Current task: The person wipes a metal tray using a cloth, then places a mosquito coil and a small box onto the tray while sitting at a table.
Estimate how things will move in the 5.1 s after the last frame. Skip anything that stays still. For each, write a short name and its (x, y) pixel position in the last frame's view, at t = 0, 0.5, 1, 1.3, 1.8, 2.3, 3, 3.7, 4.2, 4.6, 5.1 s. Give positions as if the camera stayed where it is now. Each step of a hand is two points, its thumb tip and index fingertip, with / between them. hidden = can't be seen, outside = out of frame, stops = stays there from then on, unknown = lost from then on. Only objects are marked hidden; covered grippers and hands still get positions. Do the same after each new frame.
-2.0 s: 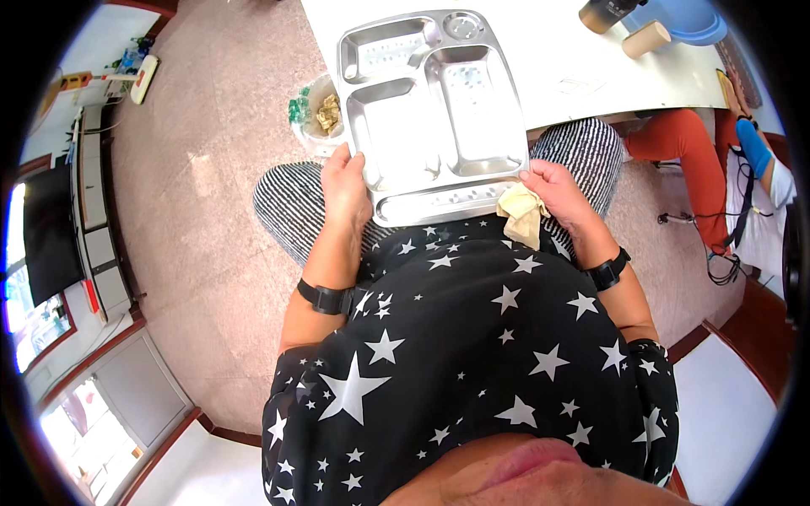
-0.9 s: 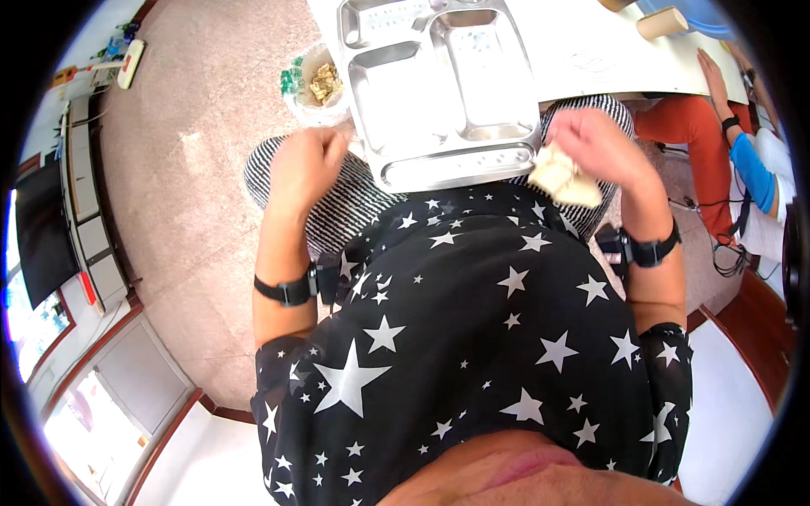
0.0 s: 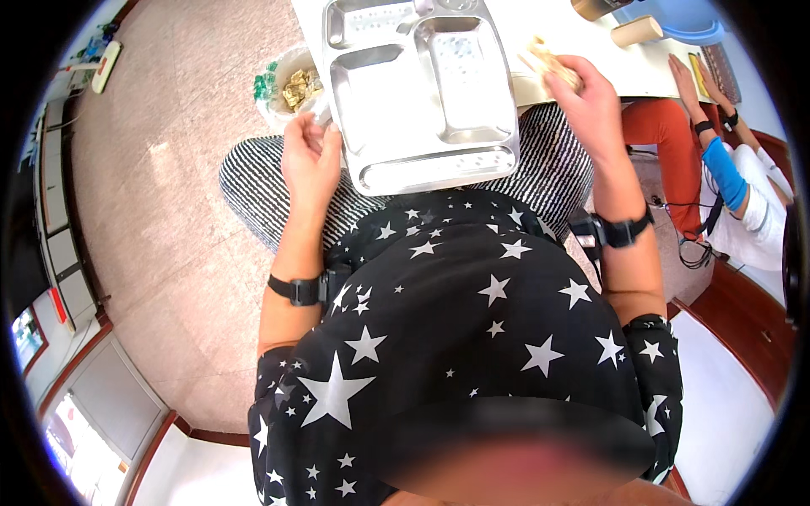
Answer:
crumpled pale yellow cloth: (548, 65) (443, 39) (485, 2) outside outside (372, 24) (402, 44) (387, 86) (424, 68) (447, 71) (506, 65)
left hand: (336, 127)/(314, 120) (349, 98)/(321, 76) (349, 100)/(320, 74) (350, 102)/(320, 76) (351, 101)/(323, 77) (353, 102)/(323, 78) (357, 94)/(333, 73) (355, 89)/(334, 73) (352, 88)/(332, 71) (348, 89)/(327, 72) (344, 86)/(324, 66)
right hand: (549, 75)/(551, 64) (445, 64)/(438, 60) (496, 20)/(489, 7) (465, 11)/(453, 3) (469, 7)/outside (396, 45)/(385, 41) (412, 63)/(413, 61) (400, 109)/(397, 107) (444, 84)/(436, 82) (464, 108)/(446, 93) (517, 89)/(508, 79)

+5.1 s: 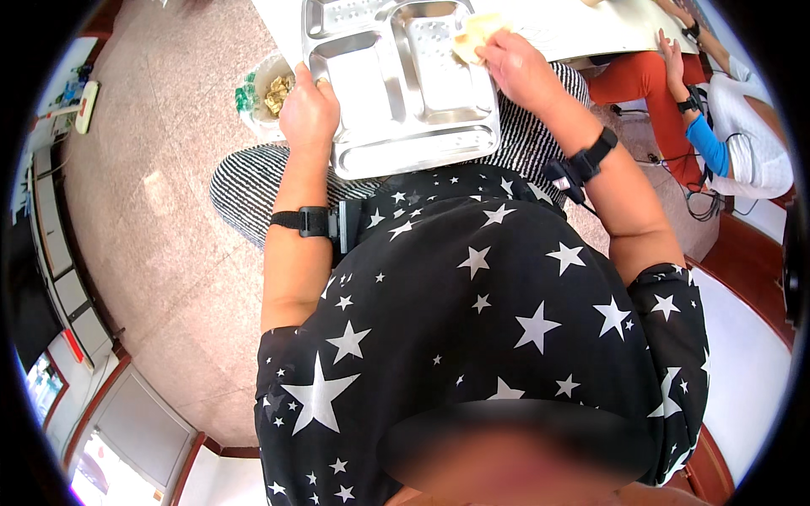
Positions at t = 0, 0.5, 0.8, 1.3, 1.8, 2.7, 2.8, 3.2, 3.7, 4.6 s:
crumpled pale yellow cloth: (477, 38) (473, 19) (430, 14) (428, 96) (472, 104) (412, 141) (357, 154) (408, 139) (457, 132) (518, 70)
left hand: (321, 82)/(299, 67) (321, 84)/(300, 68) (325, 84)/(302, 68) (324, 87)/(302, 73) (326, 85)/(303, 71) (319, 89)/(312, 80) (319, 87)/(311, 77) (322, 91)/(313, 88) (322, 91)/(310, 85) (322, 85)/(314, 77)
right hand: (492, 60)/(482, 51) (491, 27)/(480, 15) (437, 33)/(428, 28) (444, 106)/(436, 103) (488, 105)/(470, 92) (438, 145)/(421, 140) (399, 153)/(374, 151) (443, 155)/(422, 148) (477, 146)/(459, 137) (527, 82)/(523, 77)

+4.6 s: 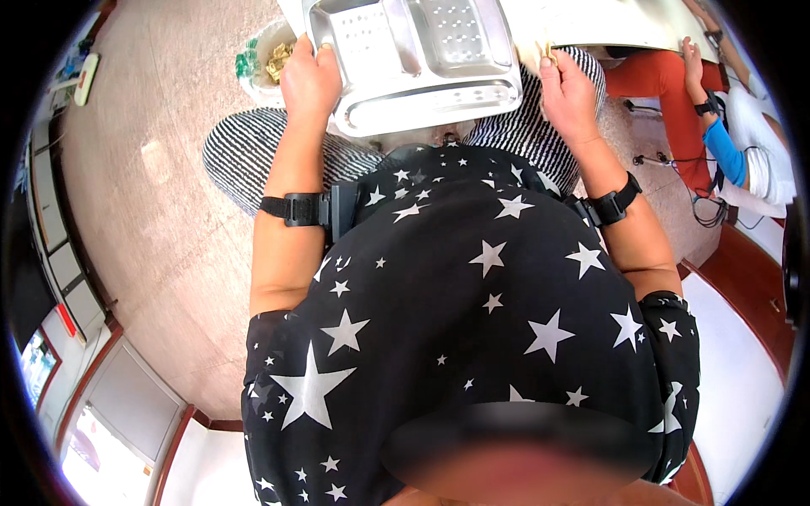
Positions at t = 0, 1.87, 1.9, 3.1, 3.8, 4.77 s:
stainless steel compartment tray: (413, 35) outside outside outside outside (395, 6)
crumpled pale yellow cloth: (537, 48) (357, 96) (357, 90) (350, 90) (375, 75) (316, 33)
left hand: (327, 48)/(319, 41) (349, 113)/(357, 89) (352, 113)/(362, 88) (357, 121)/(360, 90) (377, 103)/(385, 75) (311, 57)/(316, 34)
right hand: (545, 61)/(541, 56) (480, 21)/outside (482, 21)/outside stops

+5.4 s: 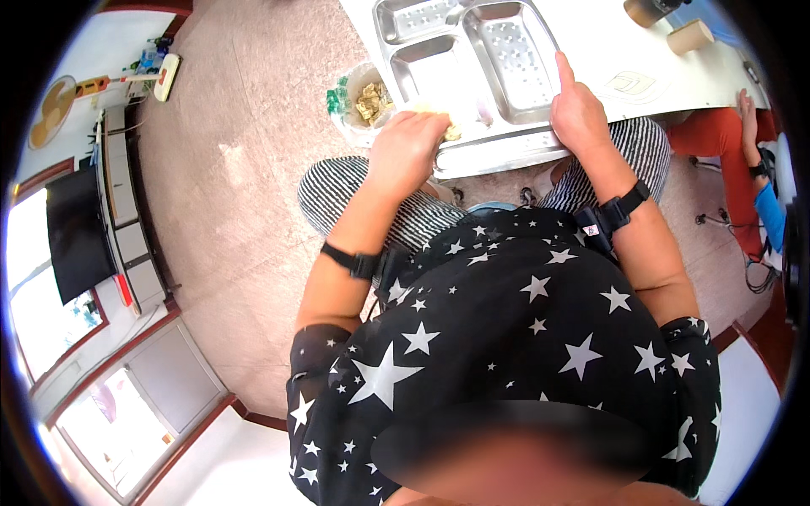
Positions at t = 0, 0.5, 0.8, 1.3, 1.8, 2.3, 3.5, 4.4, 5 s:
crumpled pale yellow cloth: (433, 119) (417, 88) (426, 60) (389, 27) (402, 13) (373, 24) (433, 133) (514, 160) (461, 149)
left hand: (437, 140)/(448, 122) (435, 110)/(434, 105) (446, 87)/(445, 76) (394, 44)/(396, 33) (419, 35)/(419, 28) (374, 36)/(381, 25) (430, 150)/(443, 135) (499, 161)/(509, 136) (414, 103)/(414, 88)
right hand: (560, 96)/(562, 56) (557, 98)/(558, 59) (556, 98)/(559, 59) (556, 99)/(558, 59) (555, 101)/(558, 62) (554, 101)/(557, 61) (557, 94)/(561, 56) (520, 166)/(505, 132) (483, 166)/(476, 153)

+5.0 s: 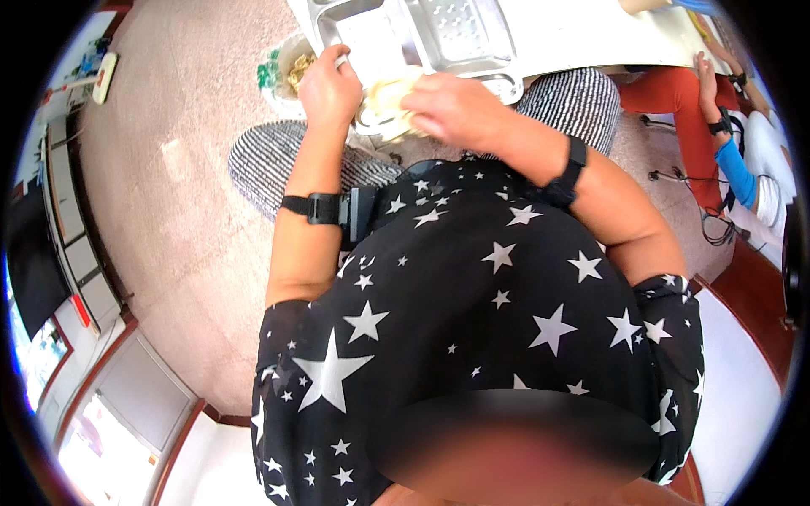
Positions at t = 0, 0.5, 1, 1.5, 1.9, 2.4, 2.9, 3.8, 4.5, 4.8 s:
crumpled pale yellow cloth: (394, 104) (501, 57) outside outside outside outside outside outside (490, 30) (453, 83)
left hand: (344, 64)/(345, 50) (349, 74)/(337, 52) (388, 37)/outside (390, 38)/outside (390, 39)/outside (391, 38)/outside (388, 39)/(368, 2) (388, 34)/outside (388, 29)/outside (389, 28)/outside
right hand: (417, 120)/(409, 107) (519, 69)/(517, 54) (465, 7)/(458, 0) (488, 1)/outside outside outside outside (457, 5)/outside (514, 53)/(499, 22) (481, 105)/(457, 75)

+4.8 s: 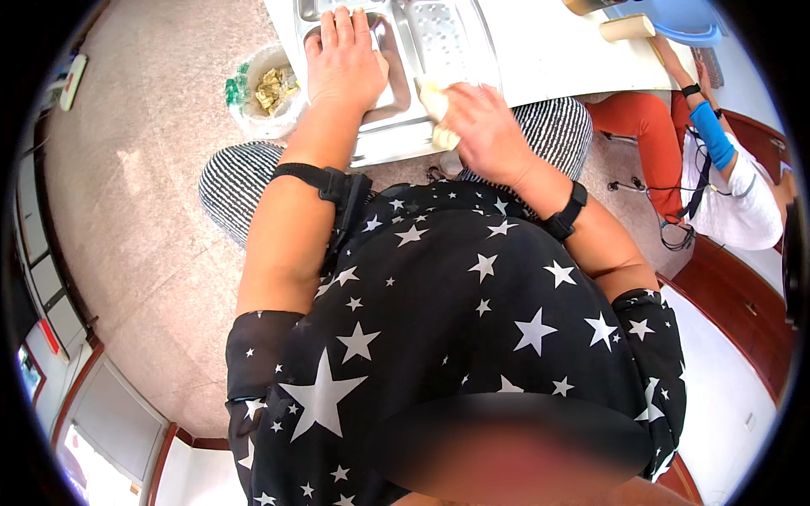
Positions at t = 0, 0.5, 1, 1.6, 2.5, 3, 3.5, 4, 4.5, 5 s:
crumpled pale yellow cloth: (435, 111) (504, 99) (449, 109) outside outside (261, 9) (285, 7) stops
white spray bottle: outside outside outside outside outside outside outside outside outside (578, 1)
left hand: (374, 49)/(358, 8) (378, 43)/(360, 5) (441, 123)/(430, 87) (329, 8)/outside outside (269, 15)/(252, 16) (292, 12)/(277, 11) (296, 15)/(280, 14) (296, 14)/(283, 14) (291, 12)/(276, 12)
right hand: (461, 134)/(441, 103) (517, 111)/(494, 100) (470, 101)/(449, 104) (480, 59)/(493, 35) (480, 70)/(490, 45) (487, 81)/(497, 55) outside outside outside (555, 17)/(565, 10)

